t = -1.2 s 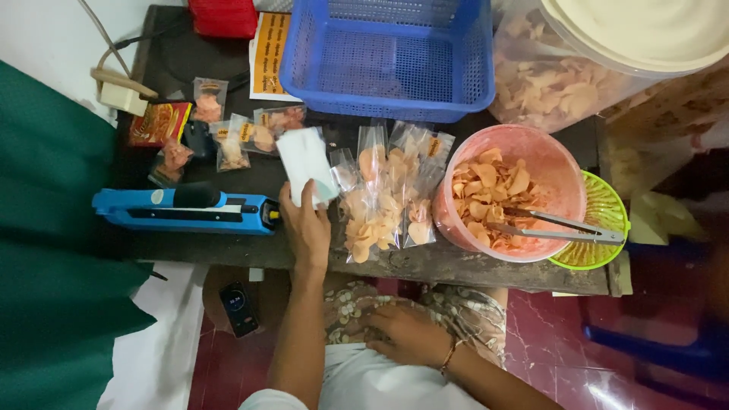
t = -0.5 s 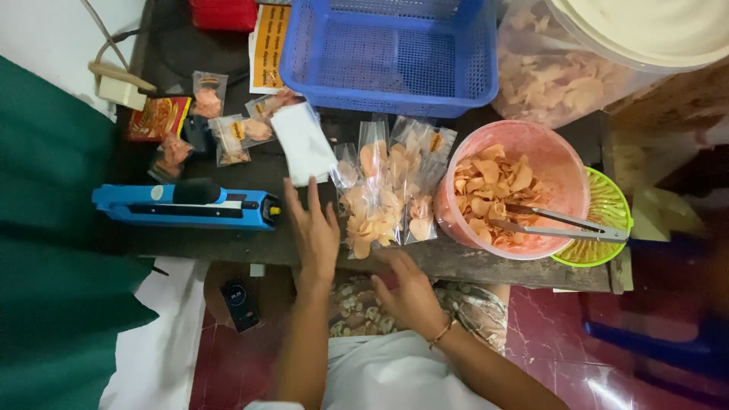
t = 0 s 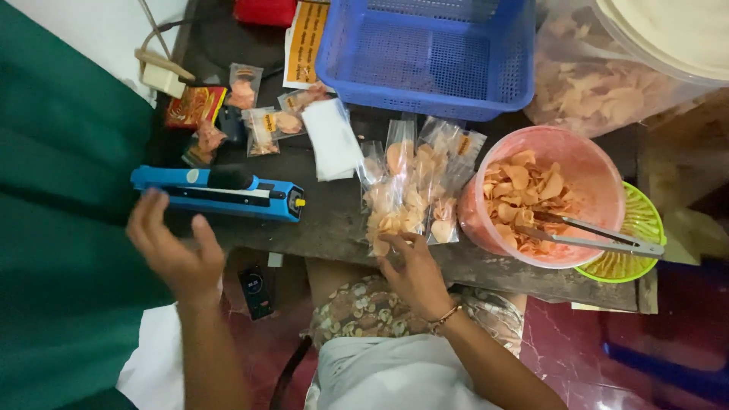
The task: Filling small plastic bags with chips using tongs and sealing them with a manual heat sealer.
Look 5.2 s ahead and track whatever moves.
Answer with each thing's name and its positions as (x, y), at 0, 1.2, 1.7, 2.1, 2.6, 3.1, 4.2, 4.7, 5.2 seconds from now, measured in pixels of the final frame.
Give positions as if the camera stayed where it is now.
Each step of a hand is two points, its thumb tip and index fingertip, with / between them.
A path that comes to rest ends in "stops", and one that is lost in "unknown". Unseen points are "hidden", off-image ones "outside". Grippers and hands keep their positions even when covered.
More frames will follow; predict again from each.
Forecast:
blue heat sealer: (219, 192) (275, 206) (283, 205) stops
small clear bag of chips: (409, 207) (409, 207) (410, 204) (414, 219) (403, 238) (390, 245) (391, 260) (365, 259) (351, 252)
left hand: (196, 213)/(166, 193) (302, 191)/(292, 174) (311, 182)/(299, 163) (301, 229)/(280, 199) (367, 248)/(364, 232) (385, 246)/(382, 237) (372, 250)/(357, 245) (348, 252)/(348, 239) (334, 251)/(337, 249)
right hand: (379, 262)/(380, 241) (389, 240)/(390, 218) (395, 242)/(395, 223) (400, 260)/(399, 244) (393, 279)/(392, 266) (392, 284)/(390, 269) (400, 243)/(406, 224) (384, 248)/(381, 233) (371, 247)/(368, 240)

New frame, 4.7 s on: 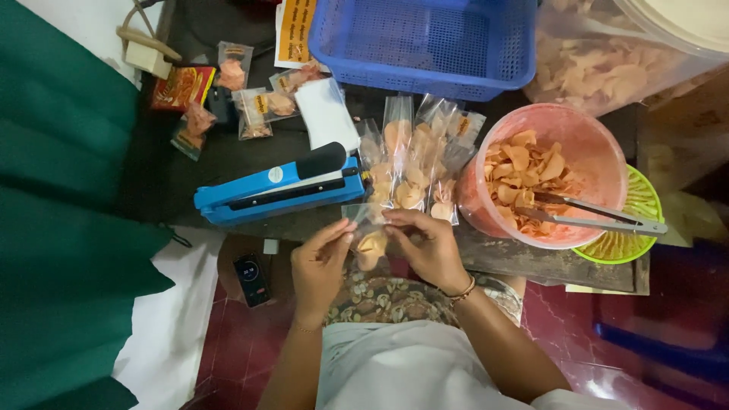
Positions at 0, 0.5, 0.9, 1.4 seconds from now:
small clear bag of chips: (369, 239) (356, 232) (356, 243) (343, 237)
left hand: (349, 234)/(349, 221) (335, 234)/(339, 232) (330, 232)/(324, 225) (346, 234)/(345, 227)
right hand: (386, 230)/(383, 215) (373, 229)/(370, 222) (368, 224)/(370, 205) (355, 217)/(362, 197)

